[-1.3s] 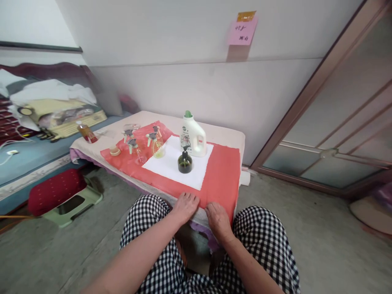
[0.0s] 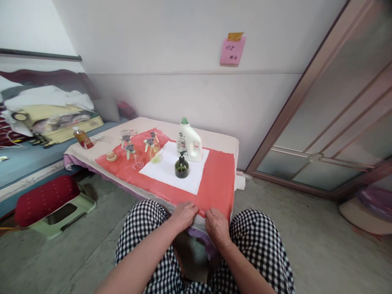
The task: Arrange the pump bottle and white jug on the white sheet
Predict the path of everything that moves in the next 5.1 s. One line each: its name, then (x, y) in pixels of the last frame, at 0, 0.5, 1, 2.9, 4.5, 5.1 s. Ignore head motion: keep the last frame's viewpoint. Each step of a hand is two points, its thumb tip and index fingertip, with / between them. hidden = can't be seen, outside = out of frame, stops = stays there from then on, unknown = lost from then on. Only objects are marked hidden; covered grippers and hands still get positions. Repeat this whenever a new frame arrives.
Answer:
left hand: (194, 212)/(196, 214) (195, 213)/(196, 215) (196, 217)/(196, 215) (209, 232)/(208, 204) (206, 236)/(209, 208) (208, 233)/(215, 209)
right hand: (207, 214)/(208, 218) (204, 214)/(207, 218) (206, 218)/(206, 219) (235, 178)/(233, 180) (235, 174)/(236, 175) (222, 175)/(226, 172)

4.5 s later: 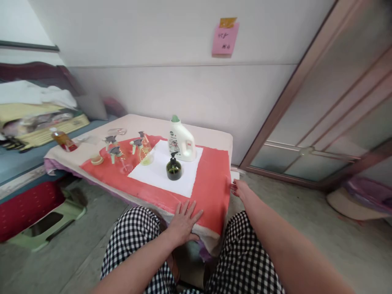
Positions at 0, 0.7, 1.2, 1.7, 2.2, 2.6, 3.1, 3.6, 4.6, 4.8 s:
left hand: (200, 242)/(202, 211) (202, 238)/(209, 213) (202, 248)/(208, 217) (201, 248)/(208, 217) (204, 245)/(208, 215) (204, 251)/(204, 217) (199, 245)/(196, 211) (196, 241)/(196, 217) (182, 174)/(173, 160) (181, 173)/(173, 160)
right hand: (229, 173)/(230, 173) (216, 175)/(220, 172) (209, 165)/(213, 160) (217, 164)/(220, 160) (216, 181)/(218, 174) (204, 237)/(203, 219) (202, 264)/(195, 238) (199, 271)/(189, 251) (190, 207)/(185, 196) (181, 178)/(180, 173)

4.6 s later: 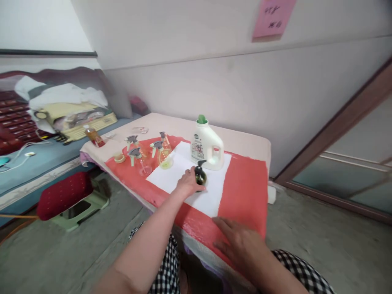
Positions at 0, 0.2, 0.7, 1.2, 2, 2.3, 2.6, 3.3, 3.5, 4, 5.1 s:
dark green pump bottle: (200, 178) (200, 176) (184, 170) (179, 167) stops
black pump head: (200, 167) (200, 165) (181, 156) (176, 154) stops
left hand: (205, 187)/(195, 167) (203, 184)/(195, 167) (186, 173)/(178, 162) (181, 167)/(169, 154) (211, 185)/(209, 183) (214, 192)/(210, 187) (213, 193)/(210, 187) (213, 188)/(215, 190) (213, 187)/(217, 189) (219, 186)/(221, 189) (217, 187)/(219, 190)
right hand: (216, 239)/(210, 220) (206, 196)/(205, 188) (208, 190)/(208, 188) (208, 192)/(208, 191) (220, 170)/(221, 167) (213, 148)/(220, 142) (214, 143)/(216, 143) (212, 179)/(206, 179) (212, 176)/(204, 180) (217, 176)/(210, 177) (216, 176)/(208, 178)

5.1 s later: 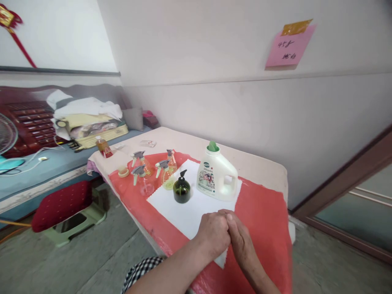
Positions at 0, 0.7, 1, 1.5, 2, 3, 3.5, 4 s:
left hand: (228, 227)/(230, 230) (228, 225)/(230, 229) (227, 224)/(229, 230) (227, 225)/(229, 230) (227, 224)/(229, 229) (227, 225)/(230, 230) (224, 202)/(222, 221) (210, 193)/(217, 223)
right hand: (228, 215)/(218, 214) (227, 215)/(217, 214) (227, 215)/(217, 214) (227, 215)/(218, 213) (227, 216)/(217, 214) (227, 215)/(217, 215) (241, 210)/(232, 214) unknown

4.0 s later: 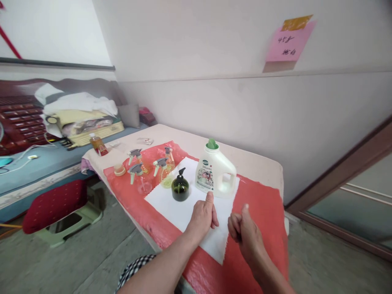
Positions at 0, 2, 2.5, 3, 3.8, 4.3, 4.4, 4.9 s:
left hand: (209, 191)/(216, 221) (236, 204)/(238, 227) (238, 207)/(239, 229) (230, 202)/(233, 222) (186, 182)/(177, 173) (183, 179)/(181, 177) (183, 179)/(181, 176) (182, 174)/(180, 173)

